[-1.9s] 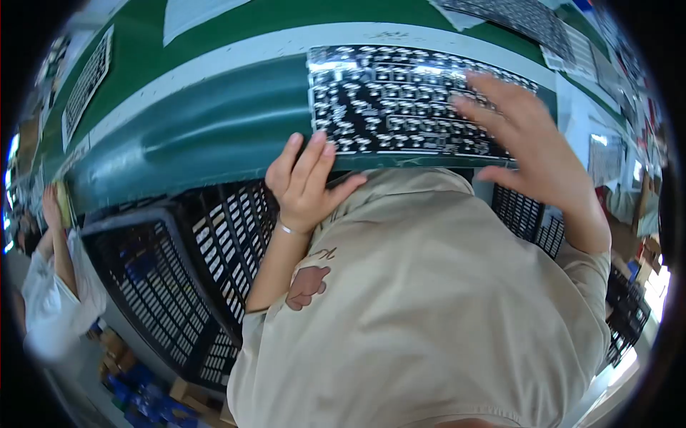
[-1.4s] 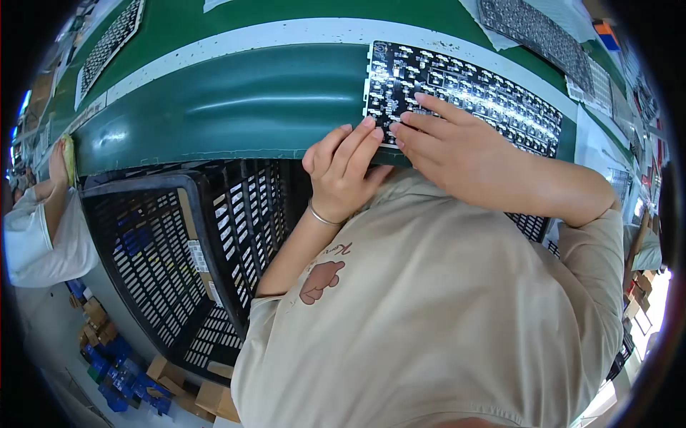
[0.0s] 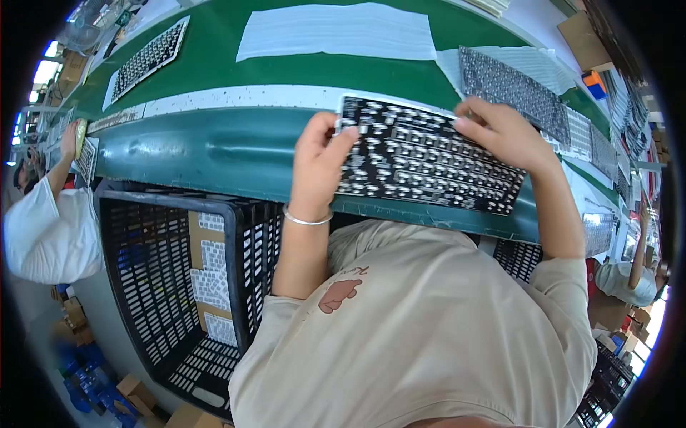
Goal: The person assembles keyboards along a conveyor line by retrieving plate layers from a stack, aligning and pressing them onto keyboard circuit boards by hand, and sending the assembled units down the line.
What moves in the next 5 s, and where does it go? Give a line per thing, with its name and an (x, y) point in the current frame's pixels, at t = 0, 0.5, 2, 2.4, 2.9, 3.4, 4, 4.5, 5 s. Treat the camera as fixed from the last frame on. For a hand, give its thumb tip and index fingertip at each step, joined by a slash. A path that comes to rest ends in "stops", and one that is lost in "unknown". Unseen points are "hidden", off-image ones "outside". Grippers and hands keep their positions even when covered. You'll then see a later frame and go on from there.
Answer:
black keyboard circuit board assembly: (429, 155) (340, 30) (325, 22) stops
white keyboard switch plate: (577, 134) (577, 134) (563, 173) (485, 209) (498, 187) stops
white foam grid layer: hidden hidden hidden hidden outside outside (558, 130) (495, 187) (493, 186)
black keyboard circuit board: (517, 93) (517, 93) (531, 89) (515, 84) stops
left hand: (355, 127)/(351, 128) (405, 142)/(409, 116) (532, 102)/(531, 80) (495, 194)/(519, 167) (490, 194)/(511, 169) (530, 157)/(533, 135) (469, 131)/(469, 111) (451, 169)/(442, 142) (446, 165)/(440, 139)
right hand: (456, 120)/(461, 122) outside (582, 197)/(582, 180) (535, 185)/(528, 165) outside unknown

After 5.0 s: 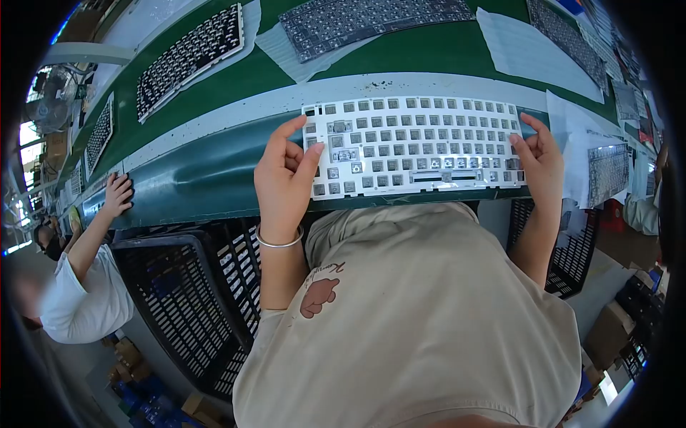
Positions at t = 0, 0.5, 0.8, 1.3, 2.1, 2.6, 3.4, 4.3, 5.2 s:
thin white perforated sheet: hidden hidden hidden hidden hidden outside hidden (537, 231) (452, 137)
left hand: (318, 148)/(303, 122) (326, 148)/(299, 115) (399, 162)/(390, 113) (367, 161)/(364, 118) (318, 136)/(319, 111) (326, 131)/(325, 108) (339, 124)/(337, 103) (444, 186)/(466, 170) (369, 111)/(373, 105)
right hand: (514, 136)/(520, 118) (460, 136)/(452, 108) (427, 150)/(427, 102) outside outside outside unknown

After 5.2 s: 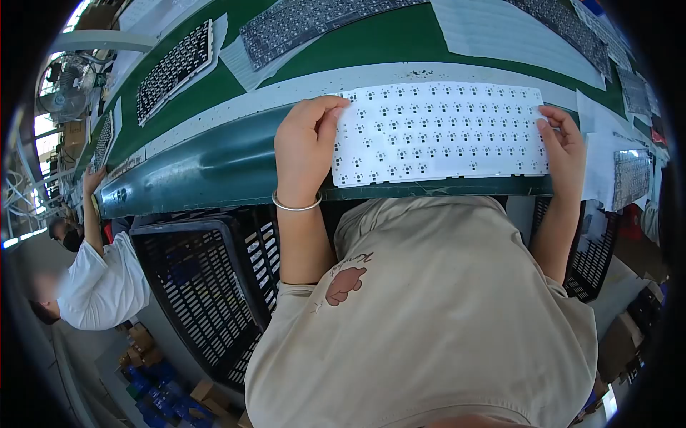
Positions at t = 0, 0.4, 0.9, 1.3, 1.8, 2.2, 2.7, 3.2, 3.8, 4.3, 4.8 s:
thin white perforated sheet: (442, 133) (442, 131) (450, 124) (454, 125) (468, 126) (467, 126) (475, 119) (475, 119) (475, 119) (475, 119) hidden
black keyboard circuit board: (316, 18) (316, 18) (316, 18) (316, 18) (316, 18) (316, 18) (316, 18) (299, 3) (300, 70) (452, 165) (450, 135)
left hand: (335, 111)/(339, 104) (339, 115)/(345, 103) (412, 139)/(418, 108) (420, 146)/(417, 109) (384, 174)/(383, 163) (369, 178)/(370, 174) (337, 10)/(334, 4) outside (67, 294)/(29, 233) (326, 156)/(340, 144) (338, 128)/(332, 116)
right hand: (541, 122)/(540, 110) (543, 124)/(543, 109) (470, 119)/(461, 96) (544, 110)/(539, 103) (558, 152)/(553, 139) (553, 176)/(549, 167) (570, 149)/(562, 144) (567, 150)/(562, 146) (560, 116)/(542, 64) (556, 166)/(554, 140) (549, 132)/(550, 120)

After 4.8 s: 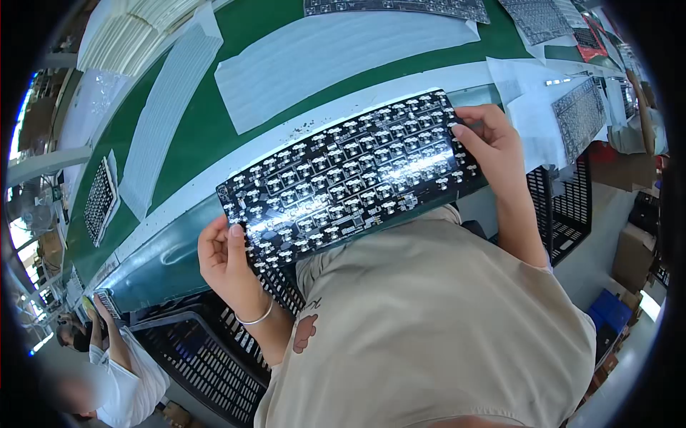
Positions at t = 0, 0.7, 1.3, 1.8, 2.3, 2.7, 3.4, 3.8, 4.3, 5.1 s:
black keyboard circuit board: (348, 177) (349, 169) (348, 176) (337, 176) (320, 174) (304, 205) (310, 202) (316, 196) (305, 145) (328, 147)
translucent foam wrap sheet: (166, 118) (166, 118) (166, 118) (166, 118) (166, 118) (166, 118) (166, 118) (166, 118) (166, 118) (95, 182)
left hand: (232, 227)/(224, 216) (251, 220)/(235, 203) (254, 223)/(238, 206) (296, 254)/(270, 245) (299, 256)/(274, 247) (290, 266)/(255, 258) (241, 223)/(232, 211) (245, 219)/(237, 211) (142, 160)/(140, 152) (132, 121)/(128, 115)
right hand: (457, 129)/(456, 113) (451, 128)/(447, 100) (465, 176)/(435, 107) (459, 183)/(421, 114) (307, 256)/(281, 252) (258, 197)/(246, 173) (220, 199)/(239, 184) (234, 200)/(241, 179) (394, 94)/(424, 97) (398, 98)/(429, 100)

